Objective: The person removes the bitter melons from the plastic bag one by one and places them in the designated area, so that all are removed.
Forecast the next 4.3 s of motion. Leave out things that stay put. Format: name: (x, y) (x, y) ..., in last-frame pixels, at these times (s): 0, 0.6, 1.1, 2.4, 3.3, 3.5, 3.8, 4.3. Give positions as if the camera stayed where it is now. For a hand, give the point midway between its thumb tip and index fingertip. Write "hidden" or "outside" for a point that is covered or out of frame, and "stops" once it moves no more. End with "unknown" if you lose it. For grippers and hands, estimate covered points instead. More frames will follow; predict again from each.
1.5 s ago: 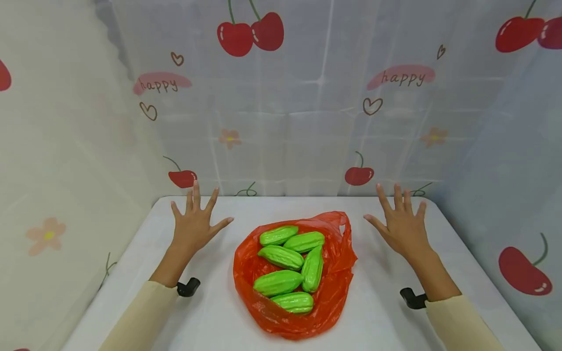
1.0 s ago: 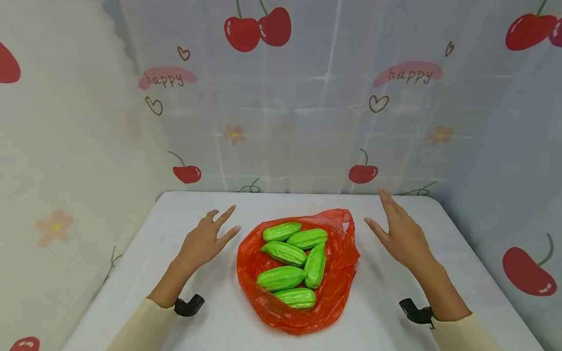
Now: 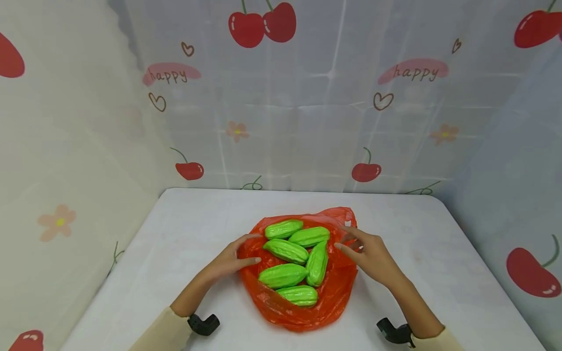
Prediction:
right hand: (340, 239) (325, 249) (320, 255) stops

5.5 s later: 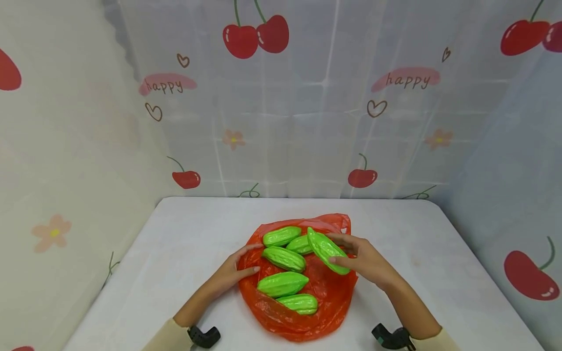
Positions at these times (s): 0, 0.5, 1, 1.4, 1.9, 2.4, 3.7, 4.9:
green bitter melon: (328, 252) (335, 244) (347, 235) (357, 228) (372, 223) (383, 220) (400, 217) (407, 223)
right hand: (330, 247) (337, 240) (351, 232) (361, 226) (376, 220) (388, 216) (406, 215) (412, 222)

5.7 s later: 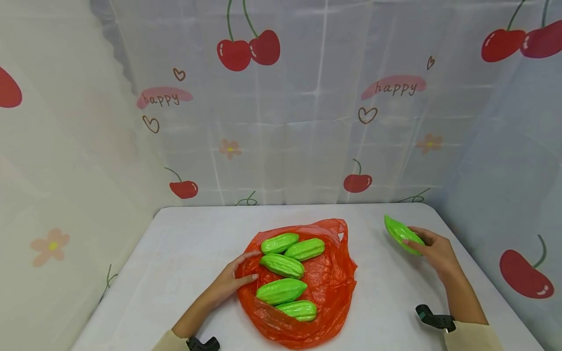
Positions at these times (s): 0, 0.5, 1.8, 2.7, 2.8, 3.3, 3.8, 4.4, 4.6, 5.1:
right hand: (409, 233) (409, 238) (409, 240) (408, 230) (407, 228) (397, 223) (383, 224) (363, 231) (352, 237) (330, 255)

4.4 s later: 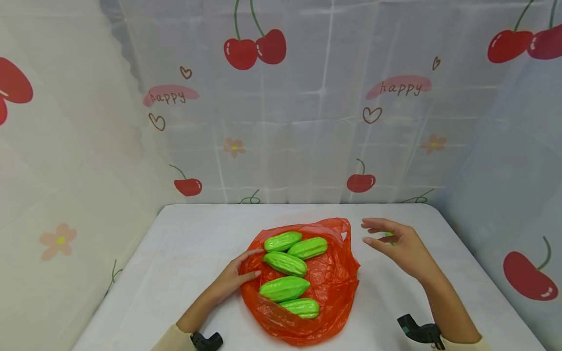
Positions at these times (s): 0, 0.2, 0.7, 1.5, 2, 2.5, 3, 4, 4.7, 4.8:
right hand: (366, 230) (356, 236) (333, 254) (309, 273) (300, 281) (299, 282) (294, 283) (288, 286) (292, 279) (293, 279)

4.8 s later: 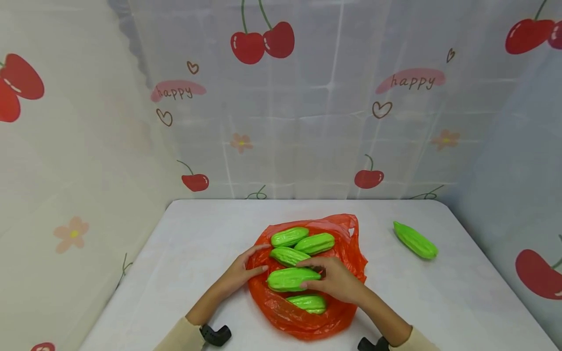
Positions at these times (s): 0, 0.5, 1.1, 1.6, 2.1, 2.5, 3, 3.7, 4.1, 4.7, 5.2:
green bitter melon: (293, 279) (298, 274) (311, 259) (324, 247) (339, 235) (348, 227) (360, 220) (384, 226) (389, 230) (395, 233) (396, 236)
right hand: (300, 276) (305, 271) (320, 256) (334, 245) (348, 234) (358, 227) (371, 221) (396, 228) (400, 231) (408, 235) (408, 239)

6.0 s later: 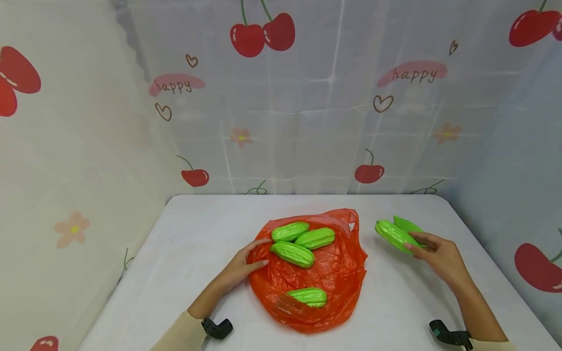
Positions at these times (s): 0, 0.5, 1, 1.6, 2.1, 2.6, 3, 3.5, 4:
right hand: (411, 239) (411, 243) (412, 244) (413, 246) (414, 246) (417, 241) (401, 238) (373, 245) (343, 263)

